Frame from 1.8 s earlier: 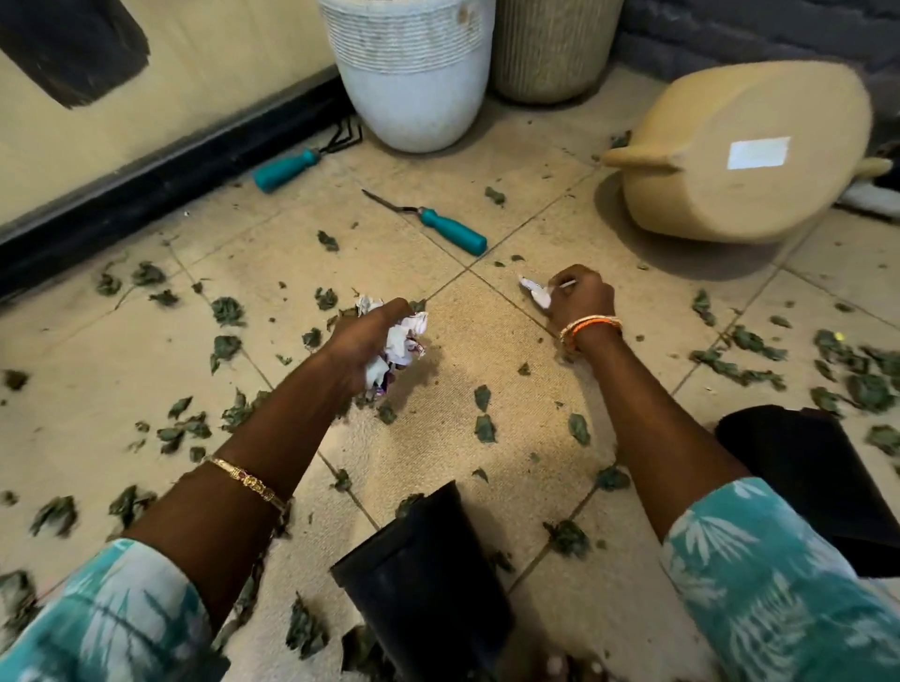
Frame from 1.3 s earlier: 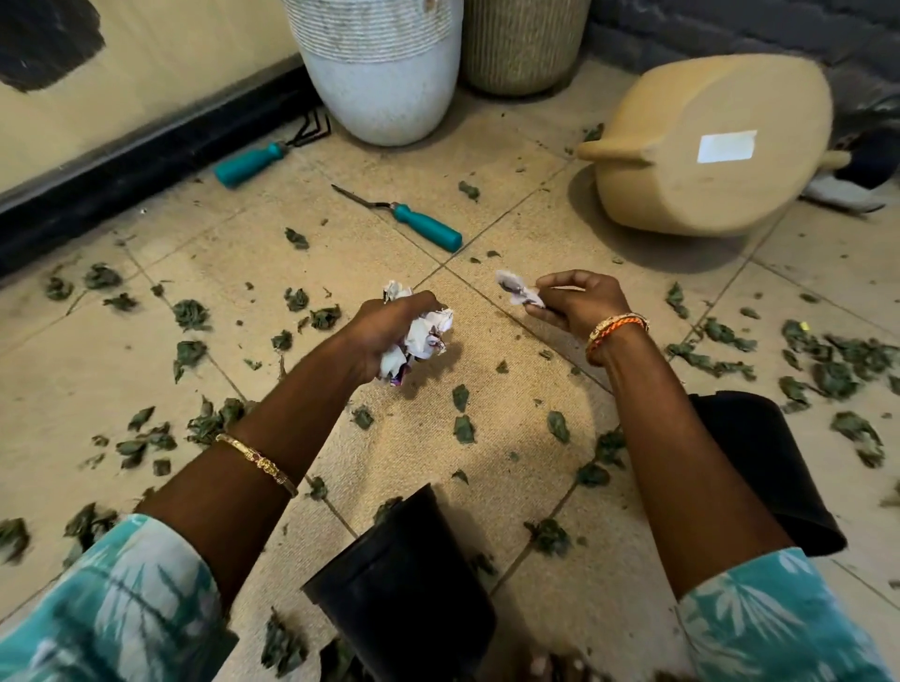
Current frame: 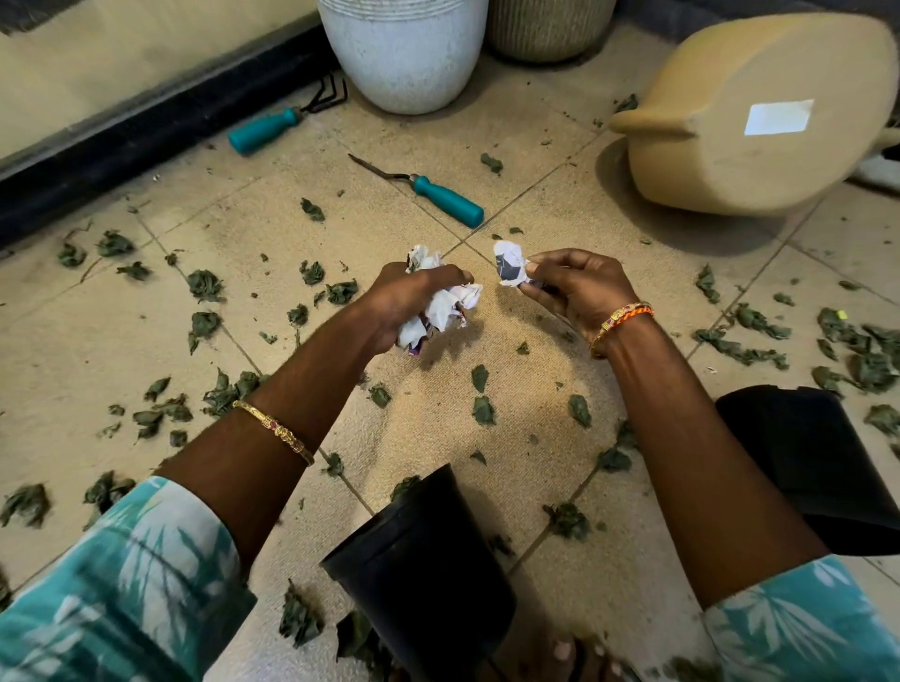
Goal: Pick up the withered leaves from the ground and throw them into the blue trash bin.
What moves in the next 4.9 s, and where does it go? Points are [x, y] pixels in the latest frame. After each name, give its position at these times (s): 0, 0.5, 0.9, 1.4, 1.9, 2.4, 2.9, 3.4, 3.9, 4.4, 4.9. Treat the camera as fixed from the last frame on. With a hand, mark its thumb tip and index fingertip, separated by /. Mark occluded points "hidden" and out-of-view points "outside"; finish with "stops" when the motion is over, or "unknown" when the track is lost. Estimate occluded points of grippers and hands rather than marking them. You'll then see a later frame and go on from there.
bunch of crumpled white paper: [437, 305] [451, 231] [489, 145] [573, 140] [614, 158] [666, 164] [601, 141] [608, 148] [625, 137] [581, 149] [621, 130]
small crumpled white paper scrap: [509, 263] [475, 201] hidden hidden hidden hidden hidden hidden hidden hidden hidden
beige watering can: [761, 115] [761, 115] [762, 111] [864, 172] outside outside outside stops
crumpled orange and white paper: hidden hidden hidden [698, 101] [698, 101] [698, 101] [698, 101] [692, 101] [654, 102] hidden hidden
small flat white paper scrap: hidden hidden hidden [641, 126] [641, 126] [641, 126] [641, 126] [641, 126] [637, 123] [634, 119] [648, 104]
left hand: [483, 276]/[464, 286] [472, 197]/[479, 206] [508, 125]/[517, 110] [604, 103]/[605, 122] [641, 129]/[635, 150] [696, 133]/[684, 150] [622, 125]/[615, 127] [627, 128]/[624, 142] [662, 107]/[654, 136] [613, 112]/[593, 149] [646, 101]/[636, 121]
right hand: [525, 272]/[531, 267] [487, 192]/[490, 182] [595, 133]/[593, 123] [757, 198]/[764, 181] [746, 178]/[753, 153] [780, 161]/[800, 151] [671, 143]/[690, 113] [713, 106]/[711, 112] [663, 125]/[665, 121] [648, 132]/[642, 126] [648, 113]/[653, 110]

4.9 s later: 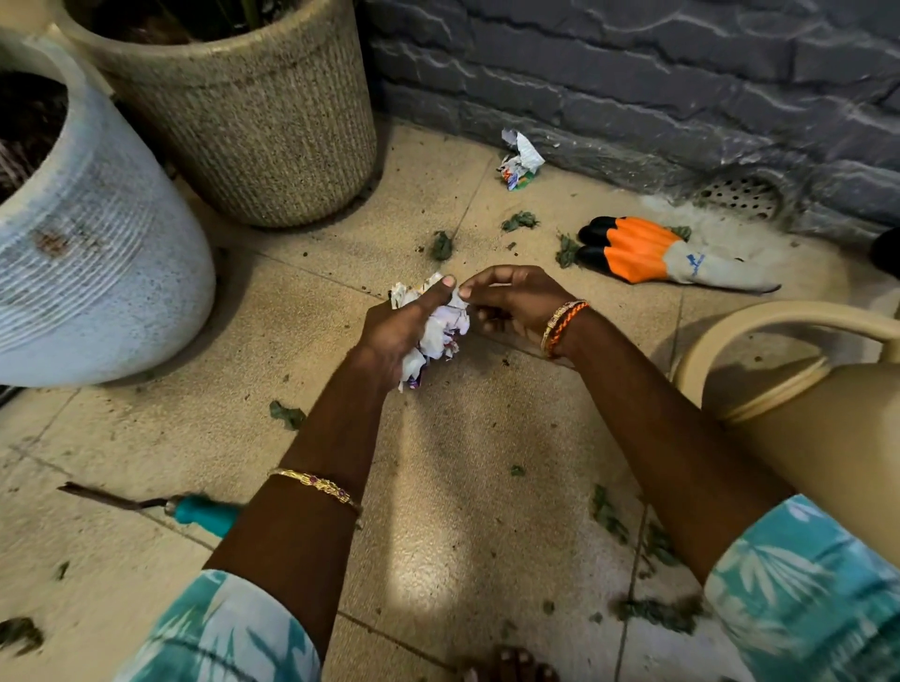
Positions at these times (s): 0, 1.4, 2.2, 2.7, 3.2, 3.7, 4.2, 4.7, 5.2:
bunch of crumpled white paper: [436, 329] [456, 355] hidden hidden hidden hidden hidden hidden hidden
crumpled multicolored printed paper: [519, 159] [555, 245] hidden hidden hidden hidden hidden hidden hidden
left hand: [452, 287]/[449, 311] [462, 301]/[469, 315] unknown
right hand: [460, 301]/[464, 300] [555, 230]/[552, 226] unknown

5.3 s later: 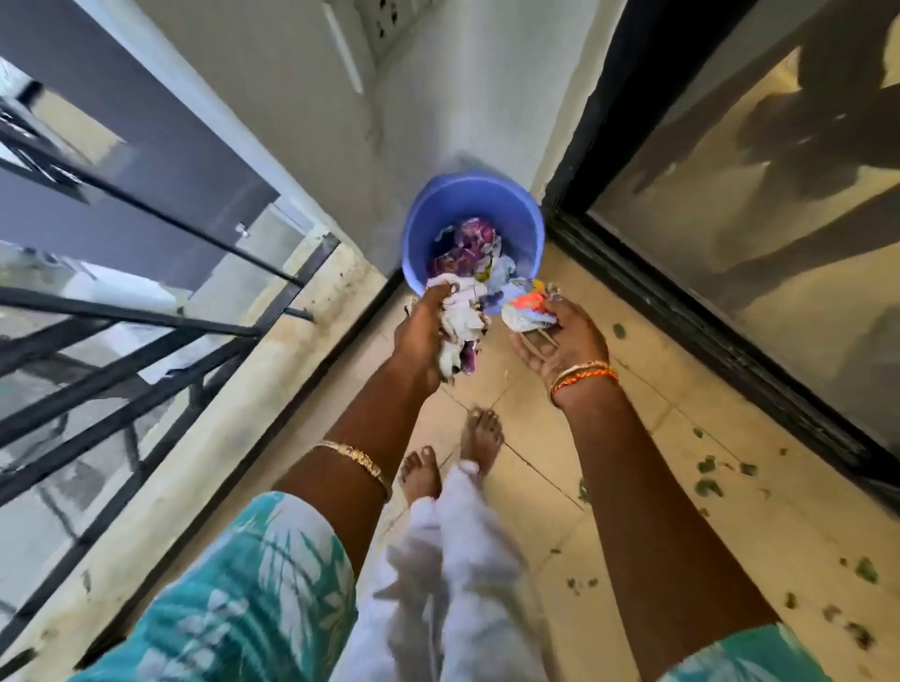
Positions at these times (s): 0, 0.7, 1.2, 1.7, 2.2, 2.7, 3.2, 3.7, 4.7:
bunch of crumpled white paper: [460, 323] [475, 278] [475, 278] [475, 278] [475, 278] [475, 278] [475, 278] [475, 278] hidden
crumpled multicolored printed paper: [527, 307] [462, 242] [462, 242] [462, 242] [462, 242] [462, 242] [462, 242] [462, 242] hidden
handful of withered leaves: hidden [619, 332] [619, 332] [619, 332] [619, 332] [619, 332] [619, 332] [619, 355] [620, 400]
left hand: [450, 287]/[470, 292] [449, 251]/[452, 263] [498, 316]/[500, 326] [507, 376]/[510, 378] [481, 329]/[487, 327] [479, 317]/[482, 323] [525, 327]/[531, 346] [552, 327]/[544, 331] [631, 405]/[631, 419]
right hand: [535, 298]/[530, 292] [533, 251]/[520, 257] [595, 368]/[597, 378] [556, 407]/[565, 401] [522, 330]/[546, 320] [502, 339]/[496, 332] [536, 343]/[530, 336] [607, 347]/[623, 318] [629, 421]/[629, 412]

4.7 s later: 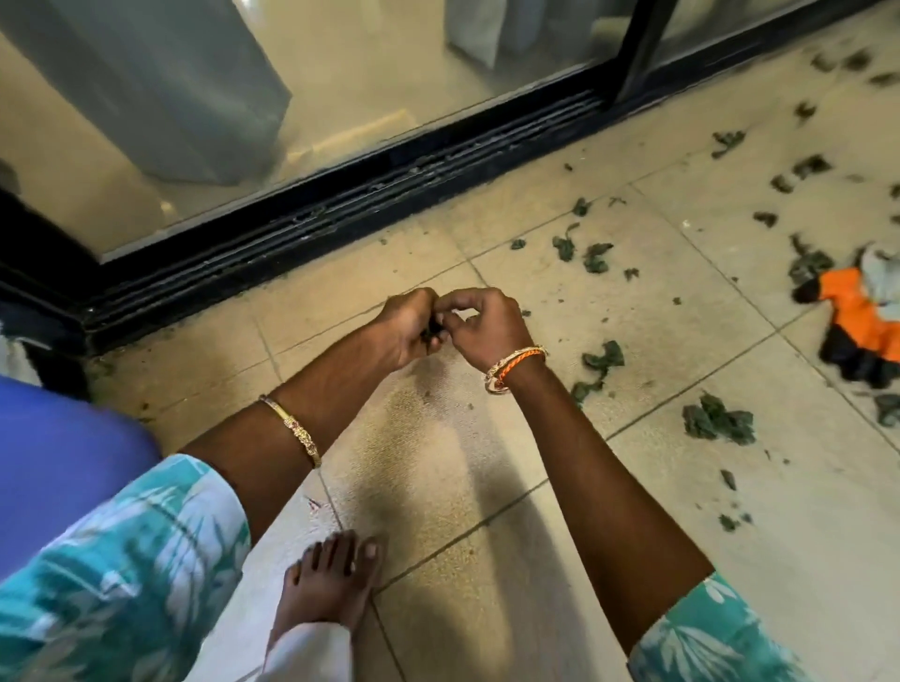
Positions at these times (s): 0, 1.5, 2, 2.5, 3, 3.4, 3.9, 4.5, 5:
handful of withered leaves: [432, 325] hidden [539, 380] [575, 386] [545, 360] [540, 399] [600, 480] [625, 461] [604, 463]
small clump of withered leaves: [598, 368] [578, 447] [591, 439] [593, 436] [594, 433] hidden hidden hidden hidden
left hand: [431, 305]/[448, 310] [541, 319]/[532, 342] [570, 358]/[580, 386] [600, 360]/[604, 398] [564, 364]/[554, 371] [556, 408]/[572, 420] [638, 438]/[644, 504] [659, 462]/[659, 485] [664, 464]/[644, 482]
right hand: [447, 314]/[434, 309] [579, 378]/[594, 342] [659, 382]/[662, 368] [592, 401]/[588, 367] [556, 438]/[605, 394] [582, 477]/[577, 459] [660, 473]/[652, 455] [755, 513]/[781, 486] [648, 558]/[662, 532]

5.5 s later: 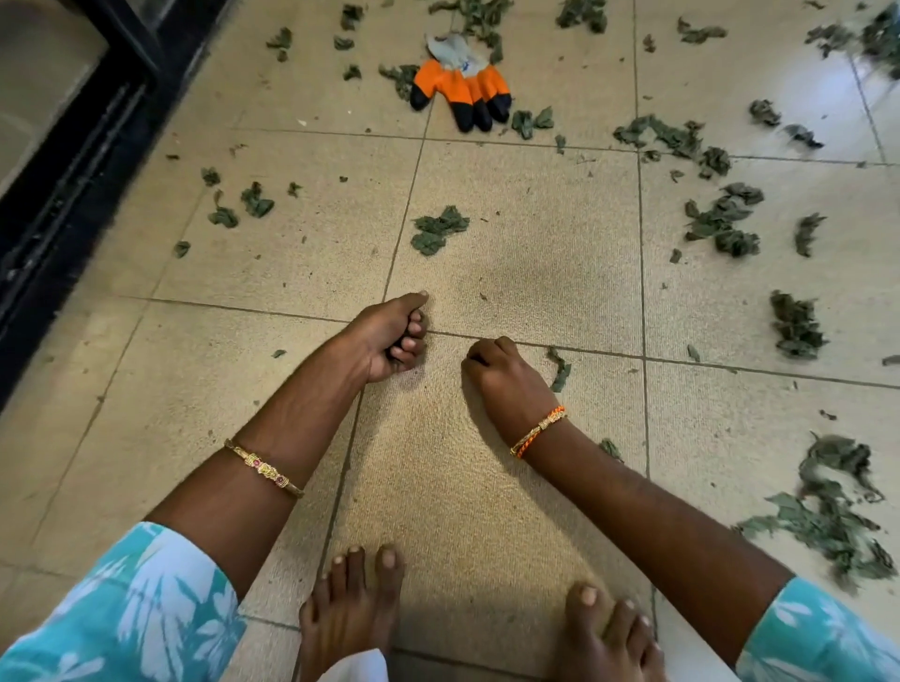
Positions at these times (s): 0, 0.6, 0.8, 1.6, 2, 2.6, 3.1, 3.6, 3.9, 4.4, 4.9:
handful of withered leaves: [405, 337] [481, 338] [468, 333] [405, 351] [474, 380] [518, 397] [582, 413] [675, 424] [702, 425] [734, 440] [789, 451]
left hand: [426, 297]/[412, 315] [504, 300]/[515, 324] [497, 295]/[490, 313] [437, 322]/[416, 332] [503, 355]/[506, 380] [562, 370]/[538, 381] [612, 385]/[619, 419] [718, 403]/[710, 421] [739, 411]/[729, 415] [783, 421]/[797, 462] [809, 427]/[801, 452]
right hand: [489, 381]/[479, 384] [499, 326]/[484, 299] [543, 311]/[535, 273] [486, 417]/[480, 405] [569, 378]/[561, 364] [595, 471]/[602, 447] [645, 428]/[638, 429] [804, 441]/[837, 421] [817, 487]/[813, 447] outside [878, 460]/[859, 437]

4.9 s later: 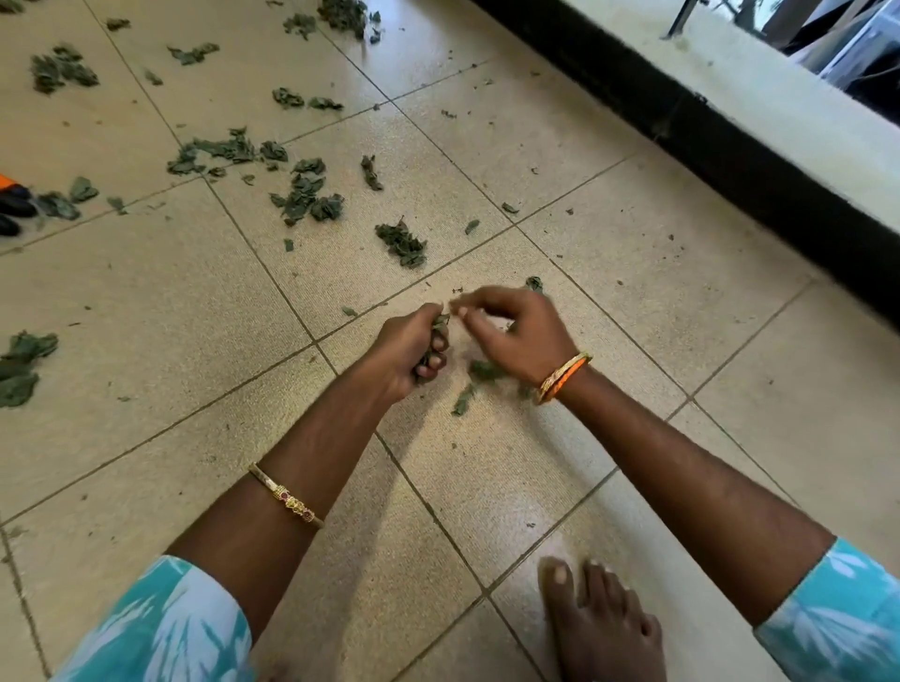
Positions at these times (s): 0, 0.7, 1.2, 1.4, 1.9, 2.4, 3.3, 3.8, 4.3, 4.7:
handful of withered leaves: [437, 335] [415, 391] [430, 399] [402, 383] [392, 397] [426, 400] [426, 377] [368, 350] [344, 364] [340, 369]
loose cluster of withered leaves: [485, 373] [485, 373] [485, 373] [502, 355] [470, 366] [523, 395] [430, 368] hidden hidden hidden
left hand: [439, 309]/[439, 331] [437, 333]/[435, 369] [421, 341]/[445, 370] [401, 334]/[399, 366] [396, 347]/[396, 378] [433, 353]/[433, 383] [434, 329]/[450, 356] [388, 318]/[387, 321] [361, 326]/[367, 336] [355, 329]/[371, 341]
right hand: [464, 305]/[451, 297] [537, 315]/[524, 302] [457, 390]/[444, 321] [494, 375]/[523, 318] [470, 384]/[466, 366] [536, 409]/[520, 394] [439, 358]/[444, 295] [472, 237]/[502, 196] [469, 245]/[457, 245] [432, 275]/[432, 268]

